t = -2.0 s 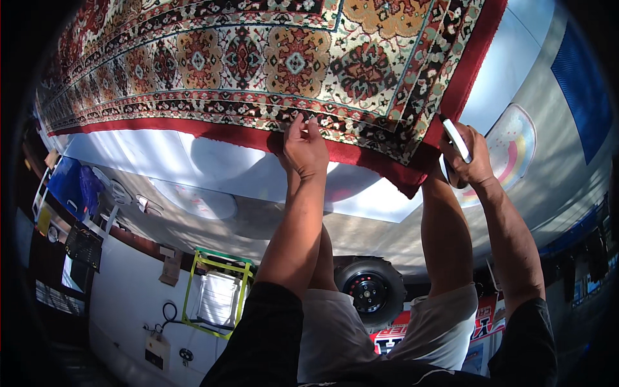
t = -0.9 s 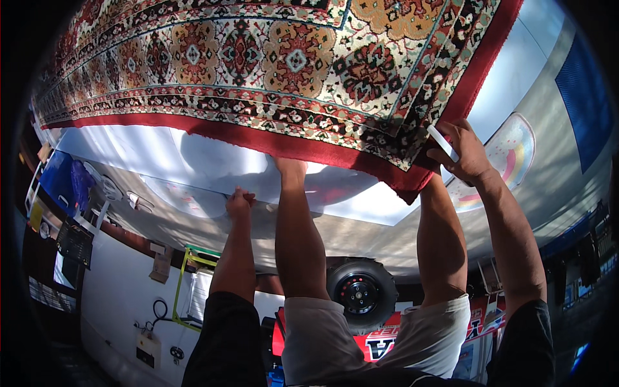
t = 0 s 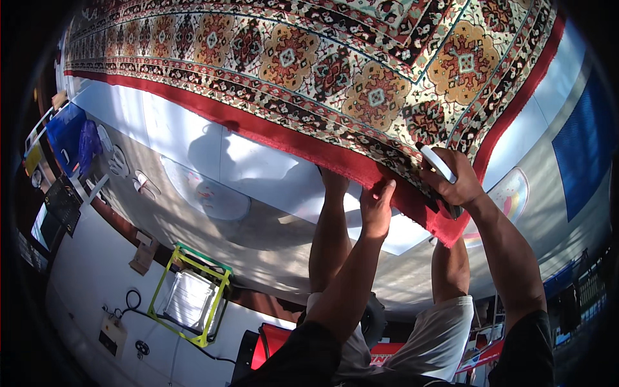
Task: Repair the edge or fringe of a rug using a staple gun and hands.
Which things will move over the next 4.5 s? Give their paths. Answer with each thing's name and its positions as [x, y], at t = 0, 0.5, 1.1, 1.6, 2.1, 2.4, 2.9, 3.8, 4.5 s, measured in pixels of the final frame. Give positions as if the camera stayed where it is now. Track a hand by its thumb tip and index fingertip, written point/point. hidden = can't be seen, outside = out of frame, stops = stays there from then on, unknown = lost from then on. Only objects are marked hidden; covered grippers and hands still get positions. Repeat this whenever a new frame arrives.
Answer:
red-bordered patterned rug: [329, 73] [355, 74] [355, 65] [345, 52] [379, 51] [398, 86] [408, 112] [416, 117] [401, 101]
black spray bottle with white trigger head: [444, 182] [409, 169] [338, 79] [384, 71] [511, 158] [506, 198] [492, 223] [470, 209] [456, 242]
left hand: [390, 184]/[380, 168] [409, 211]/[410, 205] [424, 208]/[422, 204] [430, 194]/[428, 191] [419, 201]/[414, 196] [436, 209]/[422, 196] [436, 226]/[423, 207] [434, 221]/[426, 209] [460, 242]/[460, 222]
right hand: [425, 176]/[429, 170] [394, 179]/[392, 161] [312, 83]/[315, 70] [352, 64]/[355, 49] [494, 146]/[493, 136] [495, 200]/[493, 188] [484, 232]/[483, 218] [461, 213]/[459, 199] [467, 237]/[467, 207]

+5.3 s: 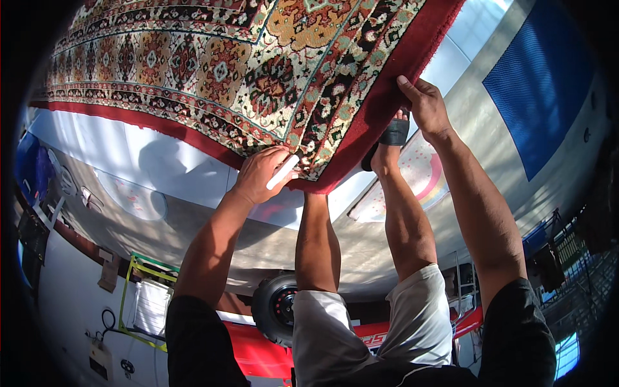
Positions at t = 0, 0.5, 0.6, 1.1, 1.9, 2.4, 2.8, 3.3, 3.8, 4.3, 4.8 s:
red-bordered patterned rug: [261, 68] [249, 88] [250, 98] [244, 83] [234, 30] outside outside outside outside outside outside
black spray bottle with white trigger head: [276, 174] [273, 199] [271, 204] [258, 194] [257, 119] [225, 102] [234, 72] [219, 33] [228, 1] outside [246, 19]
left hand: [297, 174]/[292, 157] [287, 196]/[281, 184] [288, 201]/[282, 191] [278, 187]/[272, 176] [275, 111]/[267, 107] [238, 84]/[228, 84] [245, 50]/[235, 53] [220, 1]/[213, 8] outside outside outside
right hand: [400, 75]/[394, 87] [352, 124]/[338, 134] [349, 137]/[331, 147] [355, 116]/[344, 124] [381, 42]/[379, 52] [368, 21]/[366, 25] [387, 16]/[366, 40] [378, 44]/[374, 42] outside/[338, 4] outside [380, 43]/[378, 38]

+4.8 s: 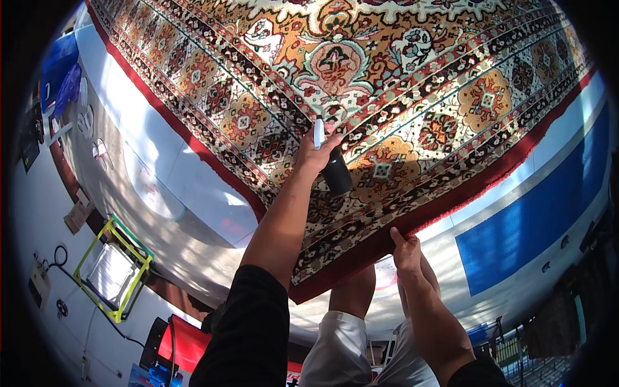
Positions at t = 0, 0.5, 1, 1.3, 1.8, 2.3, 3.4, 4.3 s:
red-bordered patterned rug: [339, 87] [344, 104] [350, 119] [364, 123] [369, 133] [364, 139] [389, 120] [376, 133]
black spray bottle with white trigger head: [331, 161] [344, 194] [301, 208] [315, 228] [331, 223] [307, 253] [390, 178] [466, 208]
left hand: [339, 132]/[332, 133] [351, 170]/[347, 170] [316, 210]/[308, 200] [331, 234]/[328, 222] [344, 228]/[338, 215] [323, 262]/[325, 253] [411, 159]/[397, 160] [406, 227]/[411, 227]
right hand: [393, 230]/[395, 221] [394, 229]/[395, 223] [442, 204]/[433, 208] [439, 214]/[432, 216] [440, 213]/[434, 215] [438, 211]/[433, 216] [468, 183]/[455, 188] [448, 194]/[450, 181]

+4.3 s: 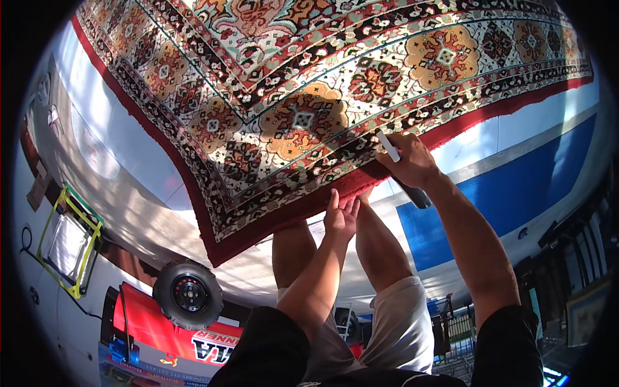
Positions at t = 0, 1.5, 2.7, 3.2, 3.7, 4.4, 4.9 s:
red-bordered patterned rug: [309, 82] [263, 17] [378, 65] [361, 96] [357, 97] [399, 80] [410, 73]
black spray bottle with white trigger head: [406, 174] [193, 59] [457, 111] [423, 130] [417, 152] [491, 123] [505, 127]
left hand: [335, 189]/[343, 189] [358, 159]/[375, 160] [328, 187]/[327, 180] [338, 200]/[335, 193] [340, 209]/[336, 199] [411, 163]/[410, 162] [416, 161]/[411, 153]
right hand: [383, 154]/[388, 140] [176, 65]/[179, 54] [452, 117]/[432, 105] [419, 136]/[402, 131] [414, 158]/[395, 150] [488, 128]/[477, 118] [503, 129]/[488, 119]

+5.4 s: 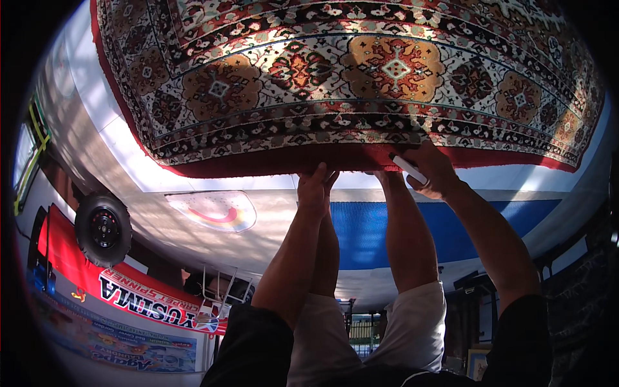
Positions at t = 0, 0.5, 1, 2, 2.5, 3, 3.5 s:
red-bordered patterned rug: [348, 77] [338, 75] [332, 60] [253, 73] [309, 55] [373, 35] [373, 35]
black spray bottle with white trigger head: [418, 175] [403, 146] [448, 99] [295, 141] [375, 83] [478, 85] [486, 125]
left hand: [323, 164]/[321, 154] [335, 176]/[329, 164] [350, 176]/[345, 164] [175, 182]/[172, 178] [170, 186]/[167, 182] [307, 215]/[305, 203] [349, 238]/[344, 227]
right hand: [413, 176]/[405, 159] [399, 151]/[385, 129] [430, 85]/[430, 77] [290, 147]/[278, 130] [351, 79]/[347, 66] [465, 54]/[465, 50] [480, 97]/[478, 91]

